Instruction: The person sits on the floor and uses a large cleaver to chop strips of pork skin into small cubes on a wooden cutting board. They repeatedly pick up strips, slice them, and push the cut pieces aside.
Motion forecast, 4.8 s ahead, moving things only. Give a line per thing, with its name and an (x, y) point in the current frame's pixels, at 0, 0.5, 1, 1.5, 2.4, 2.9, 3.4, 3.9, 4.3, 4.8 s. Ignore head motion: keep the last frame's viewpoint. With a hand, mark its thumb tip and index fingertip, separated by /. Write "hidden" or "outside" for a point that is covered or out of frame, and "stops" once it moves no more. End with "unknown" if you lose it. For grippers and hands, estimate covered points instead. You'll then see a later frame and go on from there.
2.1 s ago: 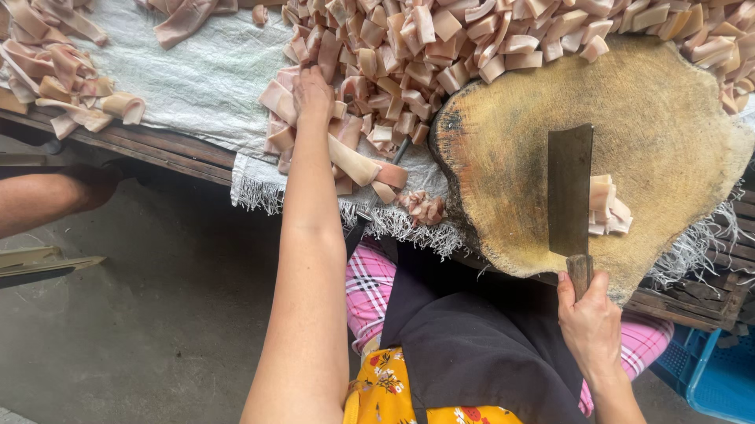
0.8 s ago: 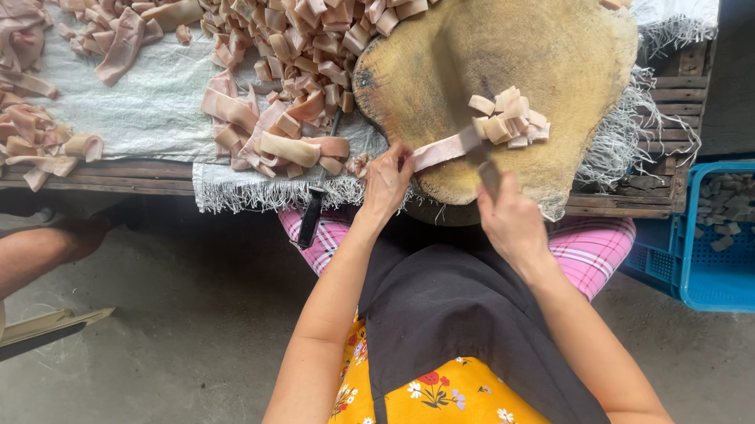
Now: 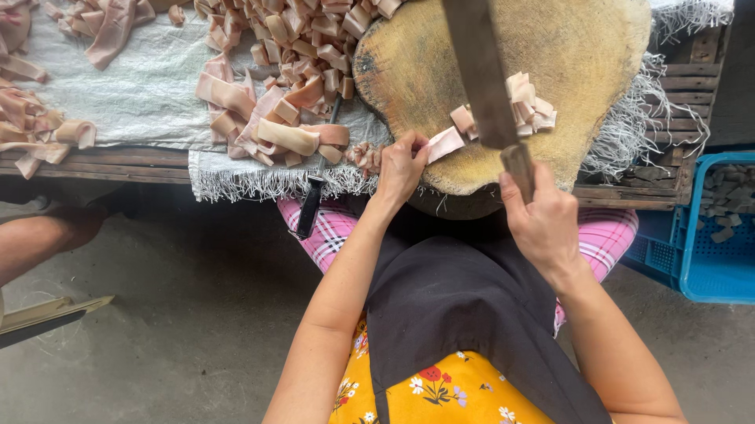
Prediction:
large cleaver with wooden handle: (488, 88) (485, 94) (466, 112) (489, 142) (525, 119) (536, 97) (523, 96) (525, 83) (483, 101) (462, 93)
long pork skin strip: (306, 93) (306, 93) (306, 93) (302, 99) (445, 125) (442, 126) (444, 129) (443, 124) (436, 130) (428, 124)
small heap of pork skin cubes: (528, 107) (528, 107) (528, 107) (514, 113) (565, 94) stops
left hand: (427, 146)/(423, 142) (427, 141)/(429, 135) (423, 142)/(421, 135) (306, 104)/(300, 92) (392, 122)/(381, 111) (384, 131)/(381, 128) (386, 130)/(384, 125) (379, 189)/(384, 180) (391, 131)/(385, 126) (395, 134)/(390, 130)
right hand: (506, 179)/(520, 171) (503, 186)/(518, 171) (490, 191)/(505, 180) (511, 204)/(531, 192) (525, 188)/(538, 190) (540, 178)/(548, 175) (532, 179)/(546, 170) (533, 164)/(552, 154) (496, 168)/(517, 163) (481, 155)/(504, 140)

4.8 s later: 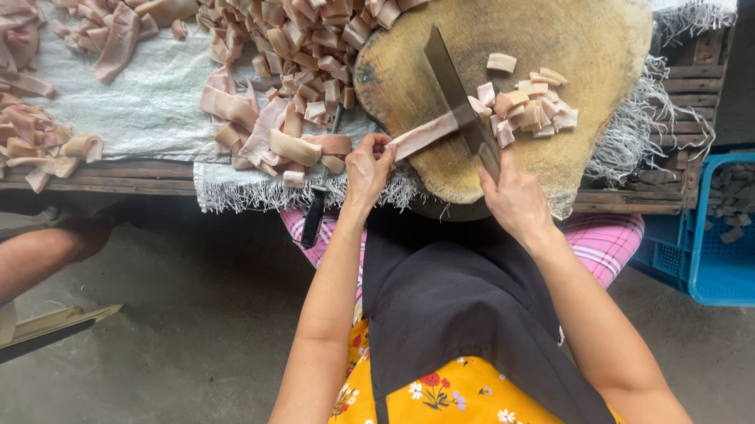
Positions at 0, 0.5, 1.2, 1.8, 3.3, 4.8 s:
large cleaver with wooden handle: (458, 104) (450, 107) (461, 98) (447, 125) (436, 135) (518, 79)
cream-colored curved pork skin strip: (296, 147) (296, 147) (296, 147) (296, 147) (289, 145) (443, 145)
left hand: (392, 144)/(388, 140) (404, 146)/(401, 142) (420, 147)/(418, 143) (410, 146)/(409, 143) (323, 147)/(302, 140) (415, 144)/(410, 144)
right hand: (478, 164)/(500, 149) (471, 173)/(491, 160) (489, 176)/(505, 164) (481, 194)/(493, 194) (473, 202)/(486, 194) (530, 169)/(547, 162)

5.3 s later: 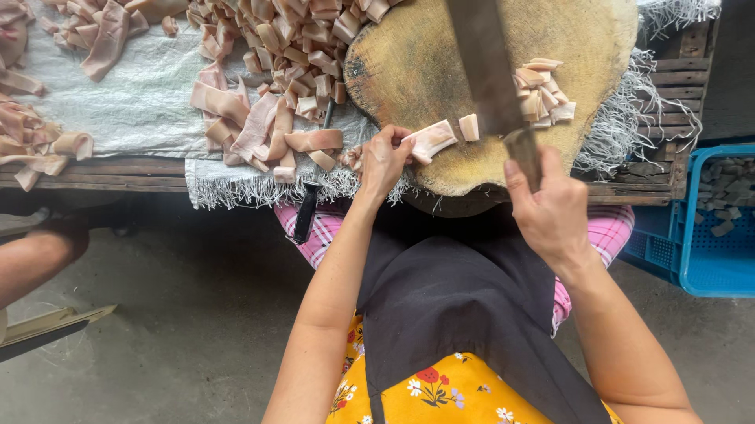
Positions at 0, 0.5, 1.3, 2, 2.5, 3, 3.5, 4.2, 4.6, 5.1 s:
large cleaver with wooden handle: (491, 77) (469, 83) (497, 71) (471, 82) (491, 124) (494, 119) (510, 71) (439, 116) (469, 74) (473, 77)
reddish pork skin strip: (317, 139) (317, 139) (317, 139) (321, 141) (309, 135) (425, 119) (426, 141) (422, 139) (434, 133) (433, 84)
small heap of pork skin cubes: (541, 94) (541, 94) (541, 94) (541, 94) (521, 99) stops
left hand: (411, 138)/(408, 136) (413, 137)/(411, 134) (425, 141)/(422, 142) (317, 135)/(313, 124) (296, 136)/(292, 121) (406, 123)/(409, 118) (398, 149)/(391, 145) (403, 146)/(398, 144) (412, 140)/(409, 136) (405, 138)/(406, 124)
right hand: (511, 168)/(528, 159) (498, 171)/(513, 167) (508, 161)/(527, 152) (487, 180)/(504, 172) (508, 191)/(523, 186) (507, 184)/(518, 182) (506, 172)/(525, 160) (465, 181)/(482, 171) (480, 170)/(496, 157) (495, 174)/(509, 160)

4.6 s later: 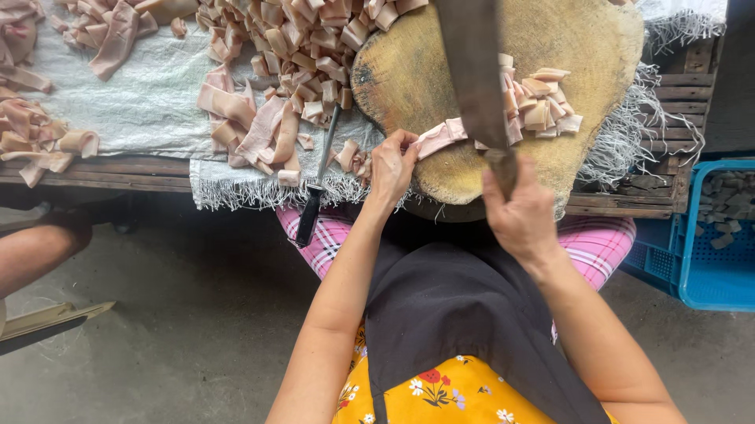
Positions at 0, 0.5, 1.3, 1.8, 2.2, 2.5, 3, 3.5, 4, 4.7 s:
large cleaver with wooden handle: (478, 80) (483, 83) (509, 111) (418, 110) (456, 82) (419, 126) (516, 118) (513, 115) (520, 75) (425, 72)
reddish pork skin strip: (440, 137) (441, 89) (434, 119) (424, 128) (410, 137) hidden hidden hidden hidden hidden
long peach pork skin strip: (285, 135) (285, 135) (285, 135) (285, 135) (285, 135) (288, 128) (281, 103) (449, 135) (407, 130) (407, 129)
left hand: (418, 143)/(415, 139) (411, 140)/(412, 127) (408, 132)/(418, 120) (383, 137)/(385, 120) (404, 134)/(402, 122) (300, 147)/(297, 135) (290, 106)/(282, 98) (405, 147)/(399, 130) (371, 146)/(368, 138) (375, 146)/(375, 139)
right hand: (485, 175)/(501, 162) (500, 179)/(515, 166) (519, 201)/(532, 188) (448, 177)/(467, 165) (473, 164)/(485, 164) (456, 198)/(469, 190) (522, 185)/(534, 191) (520, 182)/(534, 184) (516, 165)/(533, 158) (456, 159)/(473, 147)

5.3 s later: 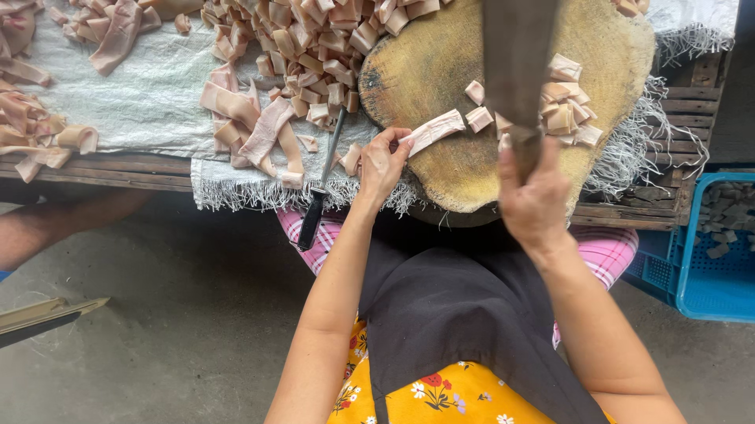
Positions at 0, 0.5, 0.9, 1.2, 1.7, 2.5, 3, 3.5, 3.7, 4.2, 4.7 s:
large cleaver with wooden handle: (519, 68) (498, 70) (446, 112) (524, 73) (413, 98) (461, 117) (443, 57) (438, 117) (426, 93) (445, 68) (441, 135)
long peach pork skin strip: (432, 131) (442, 126) (433, 138) (438, 134) (440, 122) (445, 119) (438, 122) (419, 120) (420, 124) hidden hidden
left hand: (409, 140)/(408, 134) (418, 136)/(416, 129) (415, 136)/(412, 133) (411, 132)/(408, 129) (420, 142)/(416, 138) (433, 121)/(427, 117) (429, 123)/(425, 120) (412, 117)/(410, 109) (418, 129)/(415, 117) (381, 119)/(372, 91) (352, 152)/(344, 137)
right hand: (501, 155)/(519, 142) (500, 155)/(521, 141) (477, 174)/(493, 167) (516, 156)/(531, 147) (436, 165)/(458, 158) (481, 187)/(496, 181) (458, 113)/(480, 107) (468, 182)/(484, 172) (454, 160)/(473, 150) (466, 137)/(483, 126) (479, 197)/(491, 191)

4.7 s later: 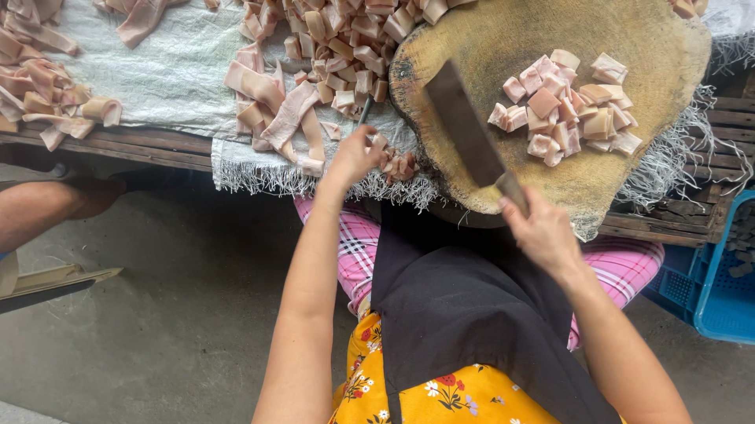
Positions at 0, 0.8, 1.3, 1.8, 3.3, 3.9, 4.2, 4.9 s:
large cleaver with wooden handle: (470, 134) (517, 103) (500, 128) (460, 127) (538, 125) (557, 106) (504, 143) (512, 125)
narrow pork skin strip: (376, 144) (464, 125) (455, 134) (457, 129) hidden hidden hidden hidden
wide pink pork skin strip: (289, 115) (289, 115) (289, 115) (289, 115) (304, 100) (467, 167) (465, 170) (461, 170)
small heap of pork skin cubes: (566, 106) (566, 106) (566, 106) (566, 106) (588, 98) (596, 101) stops
left hand: (374, 146)/(367, 130) (442, 138)/(429, 128) (431, 137)/(427, 132) (435, 137)/(430, 132) (303, 92)/(298, 81) (436, 169)/(431, 161) (440, 171)/(435, 163) (443, 171)/(439, 163)
right hand: (503, 200)/(516, 195) (531, 178)/(545, 173) (526, 195)/(545, 187) (488, 193)/(508, 185) (542, 200)/(560, 200) (565, 204)/(585, 187) (518, 213)/(537, 204) (537, 206)/(553, 197)

